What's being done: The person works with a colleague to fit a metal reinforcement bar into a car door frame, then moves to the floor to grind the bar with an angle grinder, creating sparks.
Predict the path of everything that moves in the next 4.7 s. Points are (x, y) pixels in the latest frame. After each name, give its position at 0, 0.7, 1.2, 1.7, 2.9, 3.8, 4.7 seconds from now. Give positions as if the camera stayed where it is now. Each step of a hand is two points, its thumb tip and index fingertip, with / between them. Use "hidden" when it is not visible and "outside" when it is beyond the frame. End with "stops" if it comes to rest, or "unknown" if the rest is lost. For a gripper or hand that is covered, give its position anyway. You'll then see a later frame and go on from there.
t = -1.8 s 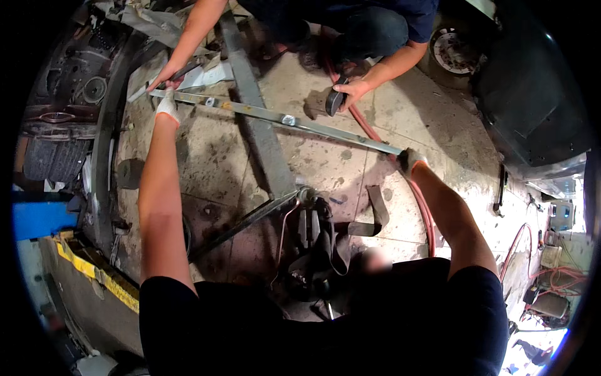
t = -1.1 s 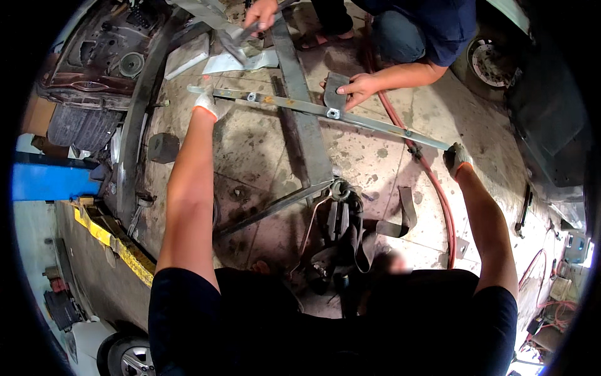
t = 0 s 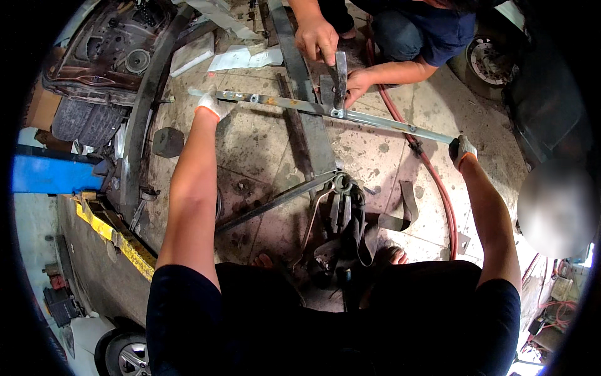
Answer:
long curved metal reinforcement bar: (329, 112) (326, 114) (331, 119) (326, 120) (329, 121) (342, 109) (355, 112)
left hand: (211, 86)/(224, 87) (205, 94)/(220, 93) (212, 95)/(225, 95) (210, 96)/(220, 94) (211, 95)/(222, 96) (222, 91)/(232, 89) (230, 89)/(246, 92)
right hand: (461, 136)/(460, 139) (456, 135)/(455, 139) (457, 143)/(456, 148) (452, 143)/(451, 148) (453, 145)/(452, 149) (468, 138)/(465, 142) (476, 142)/(474, 146)

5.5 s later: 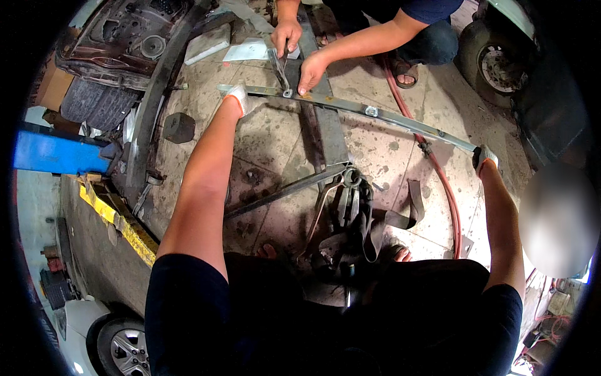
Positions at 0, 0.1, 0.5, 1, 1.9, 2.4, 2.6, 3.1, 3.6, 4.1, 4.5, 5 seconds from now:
long curved metal reinforcement bar: (363, 109) (363, 110) (366, 105) (368, 105) (399, 108) (399, 113) (397, 110) (393, 109) (401, 113) (390, 115) (386, 113) (398, 118)
left hand: (242, 81)/(256, 85) (241, 82)/(255, 87) (239, 71)/(255, 73) (239, 66)/(253, 63) (247, 77)/(258, 72) (249, 81)/(256, 80) (248, 79)/(253, 77) (237, 76)/(245, 74) (253, 85)/(260, 83) (374, 146)/(366, 125) (372, 117)/(368, 113) (385, 121)/(383, 115)
right hand: (483, 143)/(481, 148) (481, 145)/(479, 150) (484, 143)/(482, 147) (485, 139)/(481, 145) (508, 161)/(504, 160) (507, 165)/(503, 163) (505, 163)/(502, 163) (502, 162)/(499, 161) (509, 163)/(507, 163) (504, 158)/(502, 158) (502, 159)/(497, 158) (507, 165)/(502, 164)

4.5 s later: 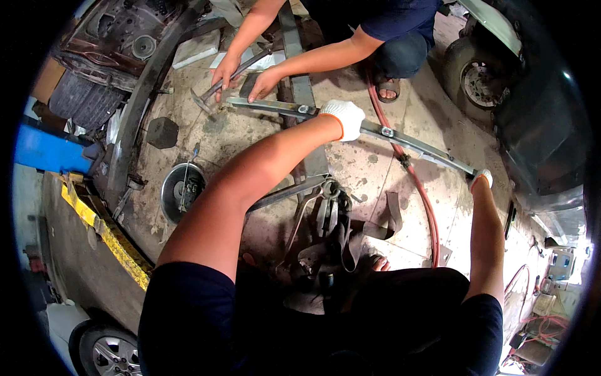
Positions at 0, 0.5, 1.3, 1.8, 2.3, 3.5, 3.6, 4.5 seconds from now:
long curved metal reinforcement bar: (369, 126) (381, 131) (386, 128) (398, 131) (396, 132) (351, 113) (345, 113) (322, 107)
left hand: (355, 129)/(351, 125) (368, 134)/(365, 128) (369, 130)/(368, 127) (365, 133)/(363, 130) (369, 133)/(367, 131) (310, 105)/(304, 98) (304, 106)/(298, 98) (254, 113)/(248, 104)
right hand: (483, 172)/(479, 170) (488, 177)/(484, 176) (490, 174)/(484, 174) (490, 170)/(484, 168) (494, 170)/(487, 169) (488, 153)/(468, 149) (487, 152)/(466, 148) (449, 145)/(444, 133)

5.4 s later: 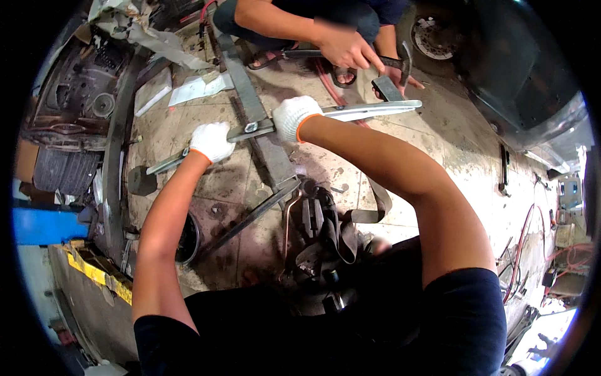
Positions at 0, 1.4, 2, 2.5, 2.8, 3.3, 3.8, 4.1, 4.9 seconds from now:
long curved metal reinforcement bar: (270, 124) (271, 127) (274, 128) (283, 127) (279, 130) (259, 127) (246, 124) (245, 128) (232, 132)
left hand: (230, 139)/(222, 135) (222, 147)/(214, 140) (223, 148)/(215, 142) (230, 145)/(222, 141) (234, 144)/(224, 138) (230, 136)/(226, 125) (219, 139)/(213, 134) (217, 144)/(210, 142) (219, 141)/(212, 140)
right hand: (287, 127)/(287, 123) (273, 128)/(274, 126) (275, 130)/(276, 127) (284, 132)/(285, 129) (285, 126)/(286, 121) (290, 125)/(283, 113) (335, 181)/(343, 175) (338, 180)/(347, 175) (337, 183)/(348, 175)

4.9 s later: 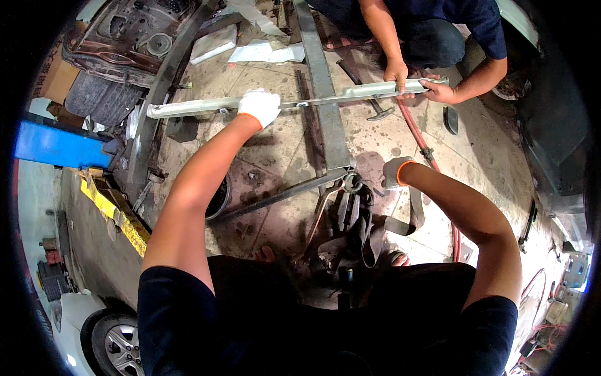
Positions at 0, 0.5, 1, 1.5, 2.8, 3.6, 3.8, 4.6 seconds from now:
left hand: (277, 109)/(270, 105) (276, 109)/(270, 107) (277, 108)/(270, 104) (276, 109)/(269, 106) (280, 109)/(274, 107) (374, 125)/(395, 103) (380, 180)/(412, 172) (290, 165)/(253, 152)
right hand: (383, 185)/(395, 181) (385, 184)/(395, 177) (388, 183)/(398, 178) (386, 182)/(396, 177) (387, 184)/(398, 179) (383, 183)/(393, 177) (378, 180)/(385, 174) outside

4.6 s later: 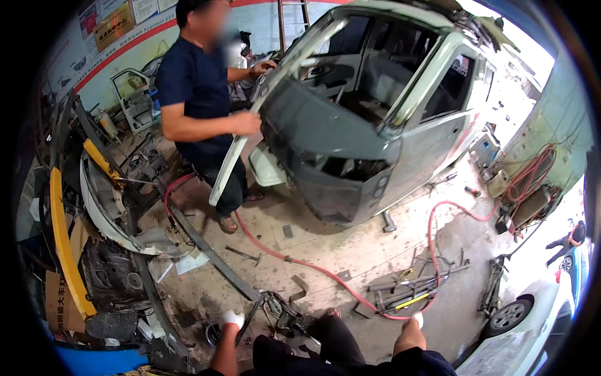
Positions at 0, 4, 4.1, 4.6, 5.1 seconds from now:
right hand: (401, 319)/(404, 318) (480, 72)/(478, 71) (453, 88)/(453, 87) (430, 115)/(430, 117) (435, 116)/(437, 121)

